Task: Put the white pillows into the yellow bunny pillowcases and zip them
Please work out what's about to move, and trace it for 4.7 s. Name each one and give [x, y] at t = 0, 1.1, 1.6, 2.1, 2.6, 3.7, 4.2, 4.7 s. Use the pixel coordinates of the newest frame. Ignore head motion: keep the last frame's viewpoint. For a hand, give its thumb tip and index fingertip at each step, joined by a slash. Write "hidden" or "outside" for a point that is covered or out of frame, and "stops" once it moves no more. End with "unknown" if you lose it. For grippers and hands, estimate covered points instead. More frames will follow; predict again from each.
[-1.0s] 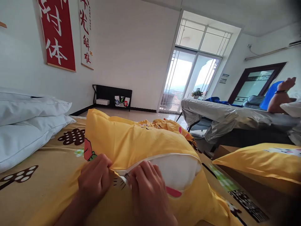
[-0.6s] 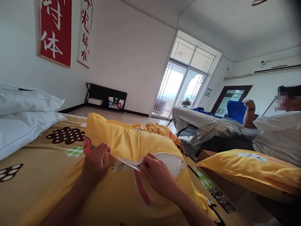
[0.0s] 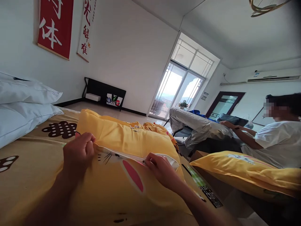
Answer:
pillow in yellow bunny pillowcase: [123, 166] [111, 162] [124, 155] [136, 151] [171, 173] [129, 168] [142, 153] [171, 120]
right hand: [147, 162]/[148, 167] [189, 175]/[190, 180] [192, 161]/[193, 166] [172, 165]/[170, 163] [201, 122]/[198, 105] [162, 155]/[159, 151] unknown

